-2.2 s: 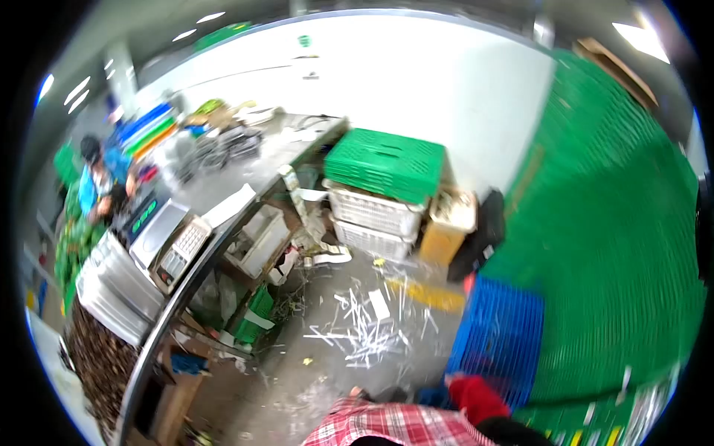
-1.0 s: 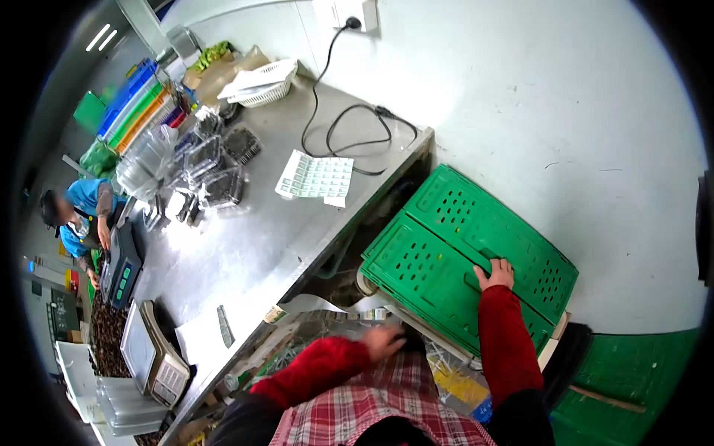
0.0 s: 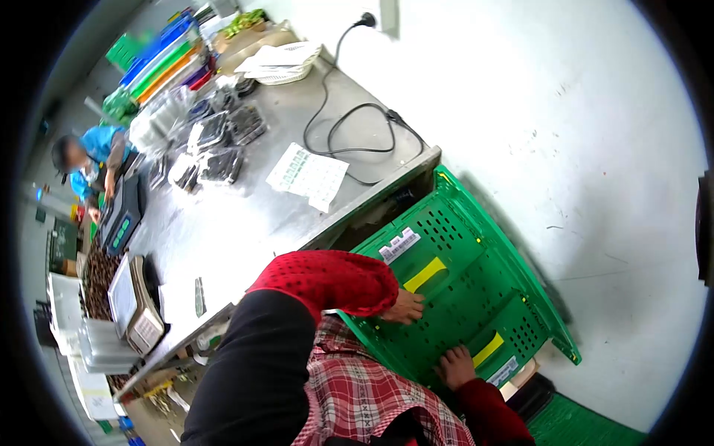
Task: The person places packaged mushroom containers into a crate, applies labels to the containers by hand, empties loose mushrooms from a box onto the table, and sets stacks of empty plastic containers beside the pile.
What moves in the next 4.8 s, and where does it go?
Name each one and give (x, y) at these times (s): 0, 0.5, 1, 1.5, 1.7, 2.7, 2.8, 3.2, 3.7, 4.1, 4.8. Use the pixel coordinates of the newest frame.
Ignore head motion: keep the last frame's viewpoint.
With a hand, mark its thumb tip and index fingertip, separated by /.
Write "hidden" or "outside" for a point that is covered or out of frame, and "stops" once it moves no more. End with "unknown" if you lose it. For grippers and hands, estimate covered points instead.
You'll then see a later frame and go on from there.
green folding crate: (457, 290) (477, 296) (465, 279) stops
clear container of mushrooms: (184, 172) (184, 172) (184, 172) (183, 174) (193, 176) (200, 224) (206, 220) (198, 219) (468, 265) (429, 235) hidden
clear container of mushrooms: (210, 130) (210, 130) (210, 130) (210, 130) (208, 139) (213, 176) (216, 180) (234, 198) (520, 316) (531, 346) hidden
clear container of mushrooms: (220, 165) (220, 165) (220, 165) (220, 165) (220, 165) (222, 229) (218, 229) (199, 230) (473, 286) (460, 263) (460, 263)
clear container of mushrooms: (247, 124) (247, 124) (247, 124) (247, 124) (245, 136) (238, 196) (239, 201) (244, 222) (500, 307) (487, 296) (487, 296)
left hand: (391, 320)/(407, 319) (403, 315)/(405, 302) (245, 209)/(243, 206) (178, 168)/(167, 174) (182, 173)/(177, 186) (182, 225)/(188, 224) (187, 224)/(194, 224) (174, 229)/(185, 224) (446, 254)/(449, 254) (429, 227)/(421, 221) (283, 211)/(276, 191)
right hand: (434, 369)/(442, 359) (501, 400)/(513, 403) (264, 225)/(259, 206) (201, 129)/(205, 109) (209, 136)/(224, 120) (208, 176)/(223, 168) (208, 179)/(229, 172) (228, 186)/(242, 192) (526, 319)/(518, 310) (540, 345)/(539, 348) (424, 217)/(450, 194)

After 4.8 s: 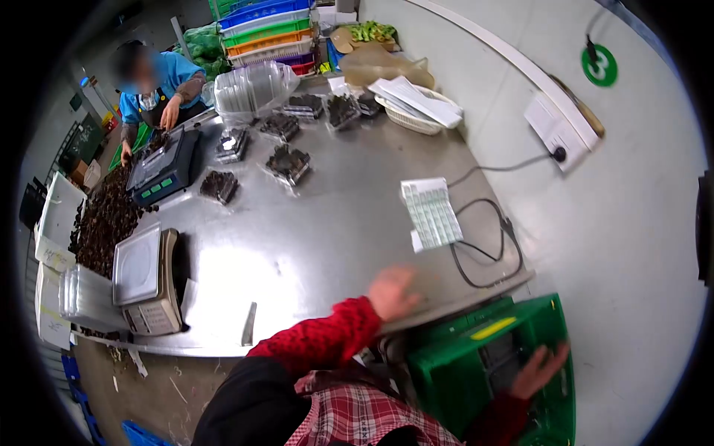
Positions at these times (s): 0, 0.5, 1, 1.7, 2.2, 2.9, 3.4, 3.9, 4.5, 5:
clear container of mushrooms: (343, 110) (333, 105) (337, 174) stops
clear container of mushrooms: (303, 106) (303, 106) (303, 106) (300, 105) (305, 135) (303, 144) stops
clear container of mushrooms: (279, 126) (279, 126) (279, 126) (279, 126) (268, 139) (267, 141) stops
white backing paper sheet: (339, 86) (339, 86) (339, 86) (339, 86) (339, 86) (334, 91) (291, 147) (256, 286) (196, 374) (214, 381)
left hand: (417, 298)/(416, 273) (311, 207)/(302, 194) (309, 206)/(304, 197) (307, 204)/(301, 195) (263, 133)/(246, 142) (264, 138)/(251, 148) (268, 149)/(291, 147) (260, 283)/(225, 248) (200, 366)/(190, 358) (214, 381)/(224, 383)
right hand: (539, 351)/(562, 341) (344, 102)/(356, 111) (360, 127)/(366, 122) (304, 107)/(308, 93) (305, 130)/(324, 123) (342, 110)/(352, 106) (330, 138)/(329, 142) (255, 260)/(250, 260) (199, 360)/(201, 361) (213, 363)/(223, 369)

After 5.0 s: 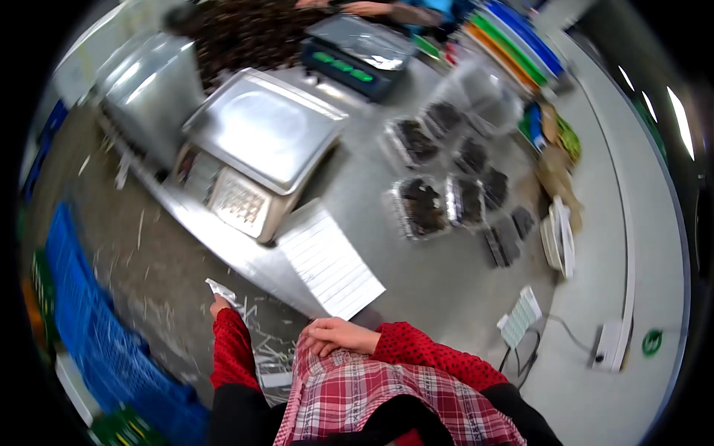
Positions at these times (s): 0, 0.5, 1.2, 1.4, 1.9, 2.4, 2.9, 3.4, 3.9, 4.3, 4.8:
clear container of mushrooms: (465, 201) (465, 201) (465, 201) (465, 201) (465, 201) (452, 235) (461, 343) outside outside stops
clear container of mushrooms: (501, 241) (504, 244) (476, 264) (475, 266) (472, 205) (457, 248) (475, 340) outside outside outside outside
clear container of mushrooms: (421, 207) (421, 207) (430, 206) (422, 181) (431, 146) (424, 199) (445, 282) outside (460, 433) (457, 428) (455, 423)
clear container of mushrooms: (413, 140) (413, 140) (413, 140) (413, 140) (419, 158) (413, 209) (424, 280) outside outside stops
left hand: (217, 288)/(224, 295) (212, 264)/(207, 262) (421, 198)/(408, 201) (417, 169)/(405, 157) (441, 139)/(427, 132) (424, 188)/(412, 188) (446, 269)/(440, 265) outside (469, 431)/(471, 422) outside/(477, 439) (394, 363)/(389, 359)
right hand: (311, 330)/(305, 335) (493, 229)/(503, 226) (503, 264)/(507, 268) (494, 269)/(497, 273) (487, 198)/(486, 194) (473, 243)/(469, 237) (491, 351)/(502, 332) outside outside outside (472, 442)/(486, 441)

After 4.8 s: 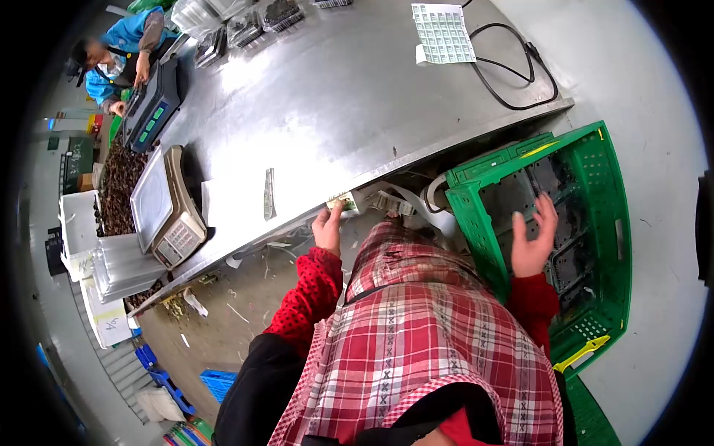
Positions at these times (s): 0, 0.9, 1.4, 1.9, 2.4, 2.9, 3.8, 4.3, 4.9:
clear container of mushrooms: (543, 332) (559, 327) stops
long strip of product labels: (348, 203) (498, 254) (488, 235) (507, 280) (517, 284) (508, 281) (520, 312) (535, 318) (532, 309)
green and cream product label: hidden hidden (495, 226) (509, 275) (518, 279) (529, 253) stops
green and cream product label: hidden hidden hidden hidden hidden (515, 274) (535, 288) (547, 294) (547, 294)
left hand: (337, 205)/(339, 206) (486, 263)/(490, 256) (486, 240)/(485, 237) (502, 282)/(504, 275) (512, 280)/(515, 276) (503, 285)/(500, 281) (517, 310)/(514, 307) (533, 314)/(536, 311) (528, 308)/(525, 303)
right hand: (520, 218)/(543, 200) (522, 251)/(524, 241) (522, 197)/(537, 189) (531, 274)/(537, 271) (529, 286)/(531, 278) (532, 254)/(547, 242) (534, 286)/(544, 283) (543, 319)/(548, 313) (547, 308)/(555, 302)

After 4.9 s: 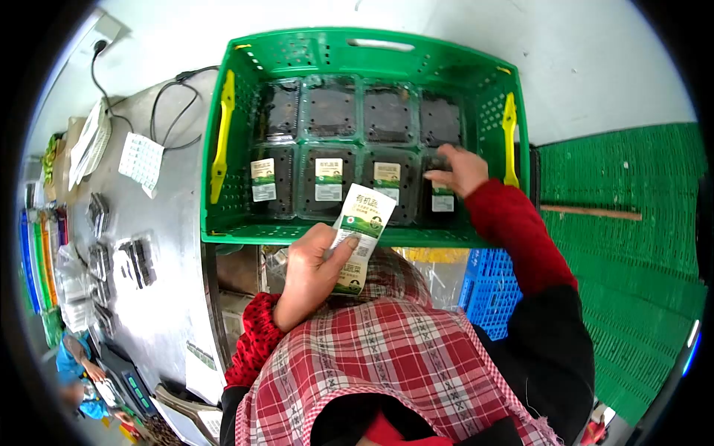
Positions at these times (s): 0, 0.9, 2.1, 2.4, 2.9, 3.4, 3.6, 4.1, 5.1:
long strip of product labels: (360, 236) (368, 227) (367, 235) (293, 226) (253, 227) (277, 271) (179, 304) (133, 253) (191, 342)
green and cream product label: (364, 220) (448, 120) stops
green and cream product label: hidden hidden (397, 88) (389, 108) stops
green and cream product label: hidden hidden hidden hidden (278, 237) (311, 89) (330, 102) stops
green and cream product label: hidden hidden hidden hidden hidden hidden hidden (167, 255) (268, 108)
left hand: (352, 243)/(343, 243) (345, 205)/(340, 210) (346, 239)/(341, 243) (274, 209)/(275, 210) (279, 241)/(271, 236) (247, 295)/(248, 297) (157, 314)/(162, 322) (123, 237)/(130, 238) (188, 342)/(196, 337)
right hand: (429, 180)/(432, 163) (434, 119)/(445, 93) (396, 74)/(395, 71) (376, 124)/(378, 97) (285, 226)/(269, 211) (315, 70)/(315, 69) (332, 89)/(337, 76) (183, 235)/(188, 216) (274, 108)/(276, 88)

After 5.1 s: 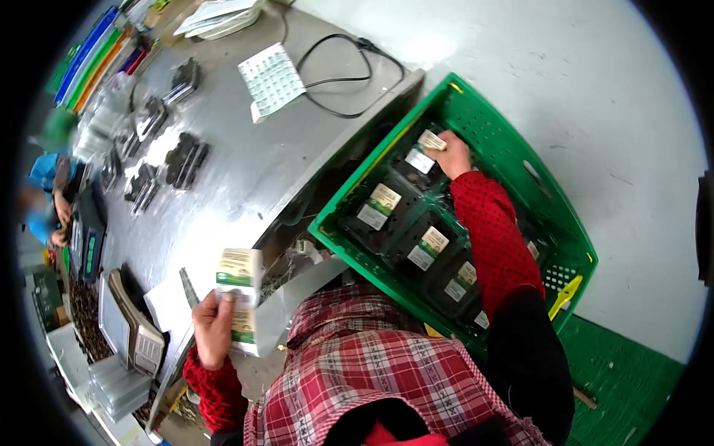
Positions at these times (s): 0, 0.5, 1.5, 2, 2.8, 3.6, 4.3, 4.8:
long strip of product labels: (239, 295) (255, 265) (221, 218) (194, 205) hidden hidden hidden hidden
sheet of small green stickers: (271, 79) (271, 79) (270, 80) (263, 105) (286, 258) (393, 238) (445, 262) (446, 276)
left hand: (240, 296)/(248, 294) (262, 263)/(258, 256) (245, 74)/(240, 86) (234, 111)/(237, 110) (297, 209)/(295, 206) (389, 184)/(383, 191) (457, 216)/(452, 221) (461, 234)/(456, 233)
right hand: (429, 154)/(441, 140) (267, 251)/(265, 239) (239, 215)/(231, 191) (239, 144)/(251, 113) (331, 203)/(335, 200) (477, 183)/(492, 183) (488, 249)/(497, 230) (477, 251)/(482, 242)

